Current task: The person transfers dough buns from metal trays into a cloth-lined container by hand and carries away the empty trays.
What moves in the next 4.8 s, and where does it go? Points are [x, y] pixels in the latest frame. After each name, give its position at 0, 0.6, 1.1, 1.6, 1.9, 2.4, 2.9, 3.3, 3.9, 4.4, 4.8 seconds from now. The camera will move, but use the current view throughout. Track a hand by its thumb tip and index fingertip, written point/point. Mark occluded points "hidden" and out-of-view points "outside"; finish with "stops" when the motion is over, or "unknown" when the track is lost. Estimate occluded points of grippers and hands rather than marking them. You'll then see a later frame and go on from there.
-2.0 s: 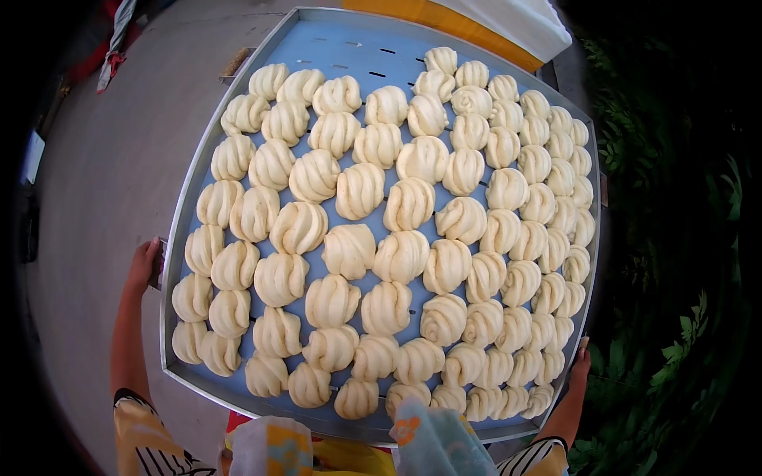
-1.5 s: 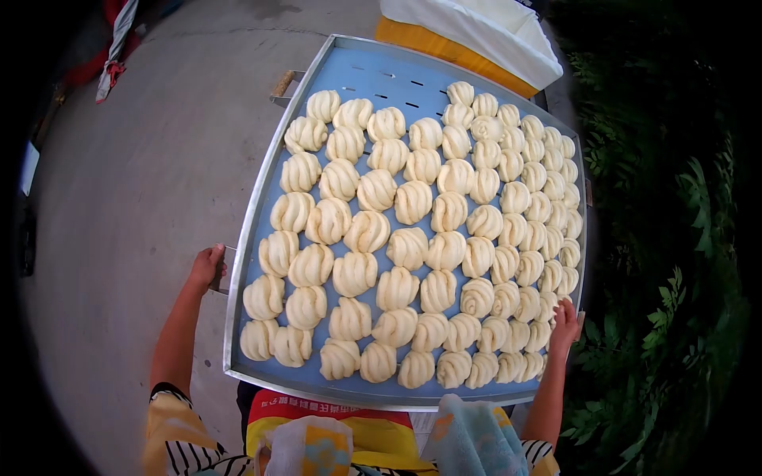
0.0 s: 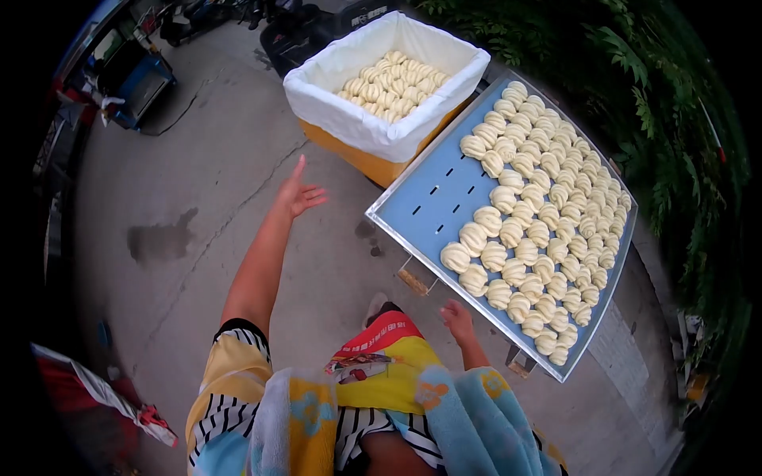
yellow container with white cloth lining: [387, 95] [390, 93] [394, 77] [467, 97] stops
row of twisted dough buns: [472, 240] [472, 240] [472, 240] [472, 240] [472, 240] [481, 236] [476, 235] [459, 217] [459, 218] [465, 211] [462, 207]
left hand: [302, 155]/[298, 176] [304, 114]/[318, 120] [312, 112]/[323, 118] [338, 170]/[337, 175] [449, 199]/[461, 197] [499, 202]/[511, 210] [484, 206]/[492, 224] [465, 186]/[476, 202] [451, 228]/[456, 238] [458, 180]/[484, 196] [450, 186]/[477, 202]
right hand: [442, 309]/[450, 299] [419, 102]/[440, 106] [420, 104]/[439, 106] [426, 169]/[448, 176] [435, 252]/[468, 257] [451, 242]/[483, 251] [456, 244]/[479, 240] [449, 232]/[468, 220] [451, 253]/[466, 269] [441, 240]/[477, 237] [444, 233]/[473, 220]

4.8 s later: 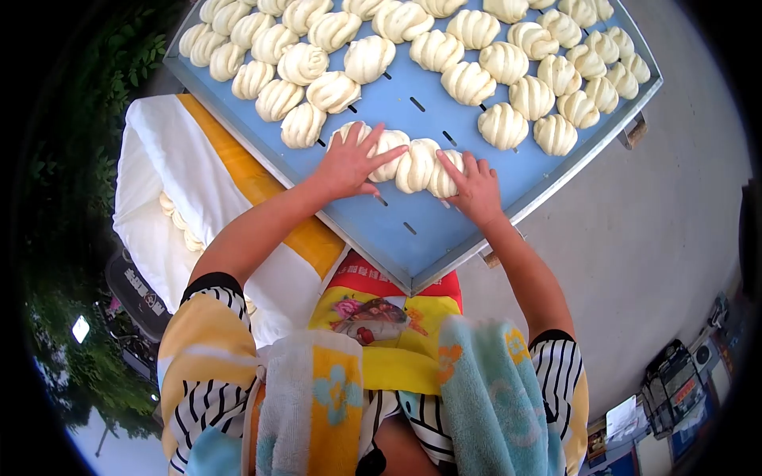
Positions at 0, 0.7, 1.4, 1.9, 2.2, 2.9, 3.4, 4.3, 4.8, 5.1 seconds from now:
row of twisted dough buns: [411, 164] [405, 179] [223, 261] [233, 267] [235, 265] [232, 271] stops
row of twisted dough buns: [305, 98] [305, 98] [305, 98] [305, 98] [305, 98] [292, 97] [300, 105] [416, 182] stops
left hand: [373, 180]/[410, 146] [362, 182]/[377, 153] [226, 281]/[212, 261] [237, 289]/[219, 268] [236, 295]/[223, 270] [256, 107]/[263, 64] [278, 127]/[283, 99] [425, 232]/[439, 231] [401, 208]/[419, 196] [361, 180]/[367, 142]
right hand: [448, 198]/[438, 153] [447, 211]/[447, 161] [233, 242]/[220, 247] [245, 252]/[233, 253] [254, 252]/[237, 239] [294, 161]/[308, 112] [294, 149]/[305, 115] [462, 175]/[447, 159] [440, 211]/[475, 199] [428, 215]/[465, 176]

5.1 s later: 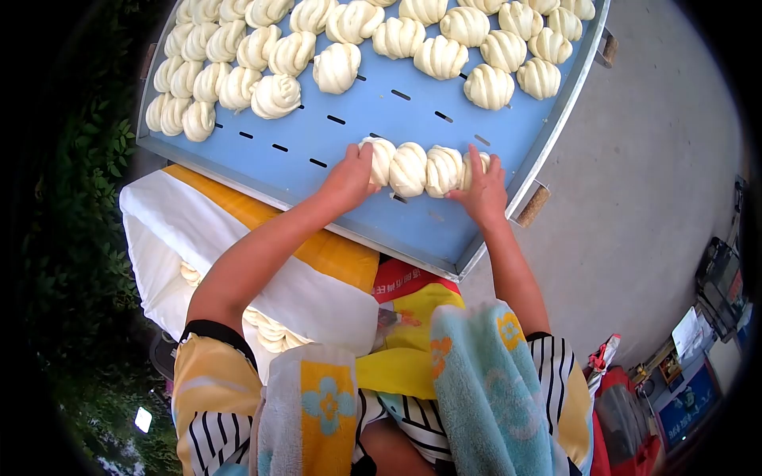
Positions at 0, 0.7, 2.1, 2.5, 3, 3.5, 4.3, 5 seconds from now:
row of twisted dough buns: [423, 169] [386, 164] [187, 342] [250, 291] [223, 316] [226, 298] hidden hidden
row of twisted dough buns: [264, 81] [264, 81] [264, 81] [264, 81] [264, 81] [264, 81] [280, 81] [373, 132]
left hand: [375, 186]/[367, 148] [328, 177]/[335, 133] [194, 360]/[165, 339] [255, 321]/[235, 306] [229, 323]/[206, 305] [169, 138]/[159, 111] [280, 56]/[270, 35] [350, 184]/[325, 136]
right hand: [451, 198]/[472, 147] [448, 201]/[453, 145] [203, 343]/[176, 327] [260, 281]/[241, 286] [219, 316]/[193, 310] [277, 137]/[274, 88] [281, 78]/[291, 52] [378, 166]/[393, 160]

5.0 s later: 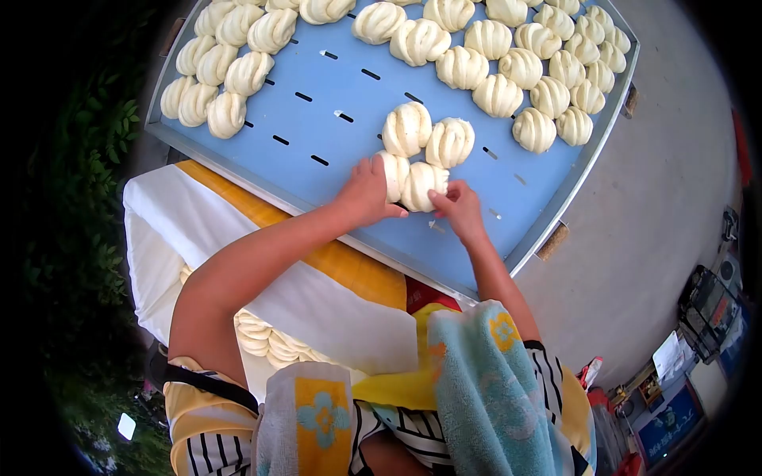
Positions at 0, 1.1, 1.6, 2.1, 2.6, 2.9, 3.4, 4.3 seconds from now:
row of twisted dough buns: [419, 158] [423, 172] [422, 174] [431, 170] [437, 174] [429, 173] [432, 183] [241, 286]
left hand: [401, 210]/[376, 156] [401, 191]/[377, 154] [403, 195]/[423, 158] [478, 199]/[500, 173] [386, 204]/[418, 148] [383, 208]/[402, 152] [386, 205]/[396, 169] [237, 321]/[218, 304]
right hand: [428, 195]/[440, 190] [437, 198]/[482, 161] [453, 190]/[493, 162] [517, 136]/[538, 117] [499, 205]/[510, 152] [463, 201]/[448, 155] [456, 202]/[439, 163] [250, 281]/[232, 287]

